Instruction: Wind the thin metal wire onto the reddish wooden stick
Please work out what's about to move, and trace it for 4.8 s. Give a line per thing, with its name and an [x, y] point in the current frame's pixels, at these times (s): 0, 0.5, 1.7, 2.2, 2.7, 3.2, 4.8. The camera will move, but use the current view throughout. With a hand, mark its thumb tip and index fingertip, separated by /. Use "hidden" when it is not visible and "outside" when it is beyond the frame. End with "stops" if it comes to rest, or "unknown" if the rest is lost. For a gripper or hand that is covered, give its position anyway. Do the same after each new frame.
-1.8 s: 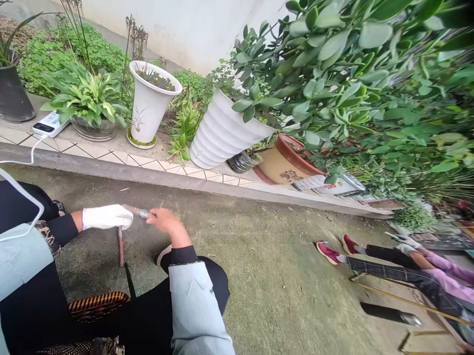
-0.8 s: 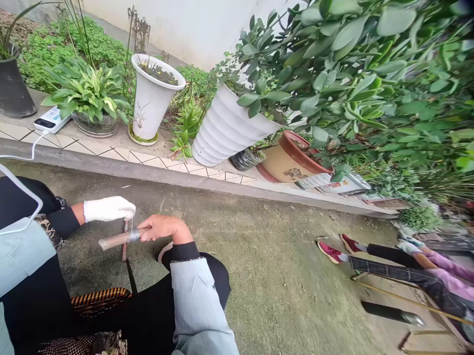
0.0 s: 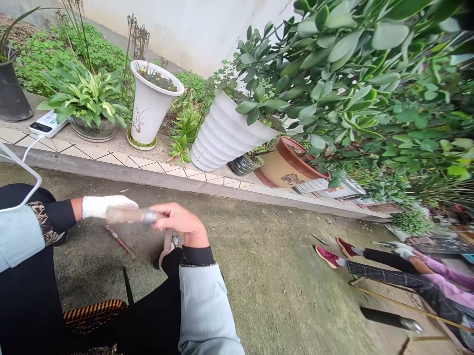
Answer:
pale bent wooden stick with wire coil: [150, 216] [143, 221] [165, 193] [153, 206] [159, 196] [141, 237] [150, 200]
thin reddish wooden stick: [121, 243] [132, 230] [126, 220] [123, 215] [116, 220] [116, 218] [107, 211]
thin metal wire: [146, 216] [139, 215] [147, 196] [147, 205] [146, 201] [139, 230] [148, 197]
right hand: [152, 224]/[144, 216] [147, 228]/[142, 225] [159, 197]/[158, 199] [152, 215]/[149, 213] [155, 199]/[156, 202] [148, 238]/[144, 235] [148, 204]/[143, 196]

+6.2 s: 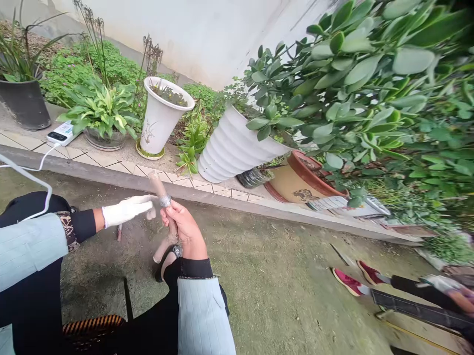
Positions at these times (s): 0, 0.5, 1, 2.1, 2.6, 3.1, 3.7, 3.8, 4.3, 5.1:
pale bent wooden stick with wire coil: [167, 205] [154, 241] [159, 217] [175, 205] [162, 219] [155, 227] [168, 209] [166, 211] [169, 212] [177, 202]
thin reddish wooden stick: [120, 230] [127, 224] [130, 223] [121, 228] [123, 228] [121, 235] [124, 230] [124, 232] [114, 225] [138, 225]
thin metal wire: [162, 201] [145, 233] [153, 216] [159, 208] [158, 218] [151, 226] [159, 213] [157, 215] [161, 210] [162, 207]
left hand: [155, 206]/[158, 207] [141, 227]/[134, 227] [147, 228]/[139, 230] [151, 220]/[144, 226] [150, 217]/[146, 220] [145, 232]/[136, 233] [152, 231]/[143, 234] [148, 235]/[139, 236] [150, 216]/[144, 220] [153, 222]/[147, 229]
right hand: [165, 209]/[162, 208] [158, 244]/[161, 243] [159, 226]/[162, 227] [173, 208]/[171, 211] [162, 228]/[161, 227] [156, 234]/[160, 234] [167, 214]/[169, 215] [166, 217]/[167, 218] [165, 218]/[162, 217] [174, 207]/[173, 209]

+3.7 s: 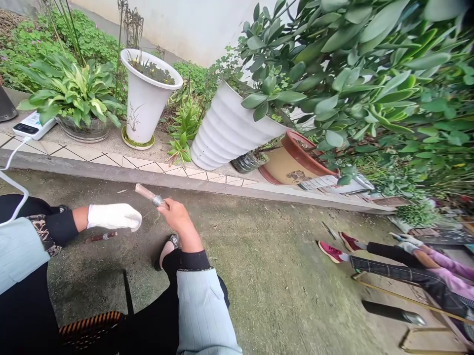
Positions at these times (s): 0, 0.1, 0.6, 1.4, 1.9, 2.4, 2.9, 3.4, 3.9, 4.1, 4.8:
pale bent wooden stick with wire coil: [159, 202] [158, 204] [159, 206] [168, 194] [161, 218] [170, 209] [169, 201] [167, 196] [169, 201] [168, 196] [160, 203]
thin reddish wooden stick: [101, 237] [102, 239] [93, 230] [121, 226] [113, 232] [104, 239] [94, 247] [89, 255] [95, 239] [100, 242] [109, 248]
thin metal wire: [149, 208] [148, 210] [151, 206] [152, 202] [157, 217] [157, 209] [157, 208] [151, 199] [157, 203] [154, 210] [151, 211]
left hand: [141, 229]/[132, 233] [137, 234]/[128, 235] [139, 212]/[133, 217] [142, 218]/[138, 226] unknown
right hand: [159, 208]/[161, 208] [158, 211]/[160, 212] [155, 214]/[153, 212] [165, 200]/[165, 202] [160, 232]/[153, 225] [171, 216]/[167, 215] [166, 208]/[168, 209] [161, 201]/[161, 204] [165, 207]/[163, 207] [165, 204]/[166, 205] [159, 210]/[161, 210]

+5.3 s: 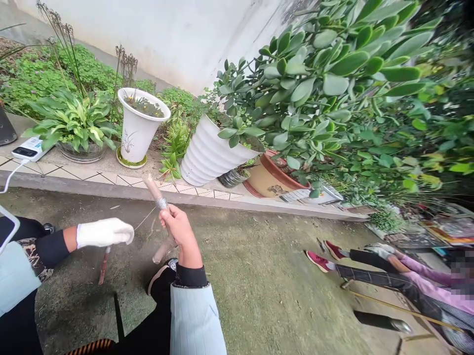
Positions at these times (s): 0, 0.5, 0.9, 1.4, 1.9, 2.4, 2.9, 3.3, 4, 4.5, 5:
pale bent wooden stick with wire coil: [163, 207] [134, 252] [148, 221] [159, 209] [142, 229] [134, 259] [149, 218] [124, 260] [135, 258] [151, 221] [153, 215]
thin reddish wooden stick: [104, 265] [117, 263] [114, 262] [125, 263] [109, 264] [110, 262] [120, 254] [107, 250] [111, 254] [122, 258] [119, 252]
thin metal wire: [145, 219] [129, 236] [140, 225] [142, 219] [137, 228] [129, 244] [140, 224] [123, 249] [132, 250] [142, 224] [143, 223]
left hand: [132, 238]/[126, 245] [127, 221]/[122, 227] [128, 241]/[119, 246] [130, 241]/[124, 248] [129, 228]/[124, 235] [127, 231]/[121, 236] [128, 241]/[120, 247] [126, 234]/[120, 238] [128, 246]/[122, 250] [132, 220]/[141, 225] [134, 231]/[138, 234]
right hand: [158, 214]/[157, 214] [139, 256]/[137, 250] [149, 229]/[151, 228] [155, 215]/[154, 215] [141, 240]/[140, 238] [140, 261]/[139, 258] [149, 227]/[151, 227] [132, 264]/[131, 260] [138, 264]/[143, 263] [150, 226]/[146, 224] [150, 215]/[146, 216]

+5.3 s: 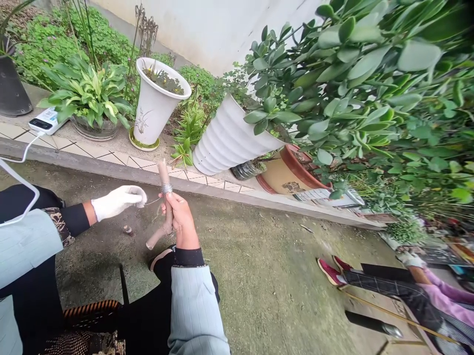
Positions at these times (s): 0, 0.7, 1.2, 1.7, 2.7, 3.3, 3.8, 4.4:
pale bent wooden stick with wire coil: [168, 197] [176, 194] [182, 198] [138, 234] [149, 221] [136, 243] [154, 212] [164, 200]
thin reddish wooden stick: [127, 231] [126, 226] [135, 228] [125, 223] [116, 237] [118, 234] [118, 232] [119, 229]
thin metal wire: [153, 201] [155, 200] [159, 205] [137, 213] [145, 219] [137, 235] [148, 213] [153, 208]
left hand: [144, 202]/[145, 202] [146, 204]/[147, 192] [138, 219]/[134, 221] [133, 196]/[134, 196] [143, 217]/[137, 221] [141, 229]/[130, 229] [140, 221]/[131, 224] [143, 222]/[134, 228]
right hand: [166, 194]/[161, 195] [176, 190]/[170, 190] [180, 194]/[176, 199] [140, 238]/[145, 239] [148, 231]/[146, 227] [142, 251]/[145, 248] [156, 219]/[157, 218] [163, 208]/[164, 206]

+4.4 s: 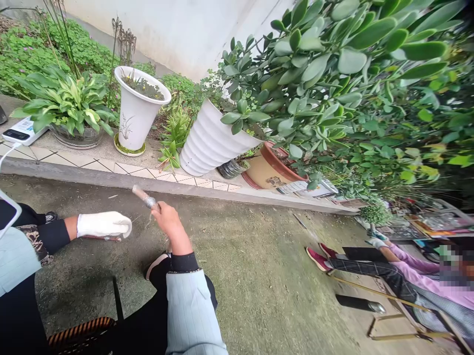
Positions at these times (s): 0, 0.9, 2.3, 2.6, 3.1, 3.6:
pale bent wooden stick with wire coil: [153, 204] [132, 243] [143, 219] [145, 220] [149, 204] [151, 212]
thin reddish wooden stick: [106, 238] [101, 250] [108, 252] [108, 253] [106, 254] [107, 251]
thin metal wire: [141, 213] [129, 229] [135, 220] [140, 219] [140, 210] [143, 214]
left hand: [131, 229]/[122, 236] [128, 218]/[121, 221] [127, 227]/[118, 233] [130, 222]/[124, 229] [131, 228]/[124, 233] [132, 228]/[127, 233]
right hand: [152, 212]/[153, 210] [140, 250]/[140, 250] [144, 227]/[147, 227] [146, 232]/[141, 225] [149, 211]/[150, 211] [150, 221]/[146, 215]

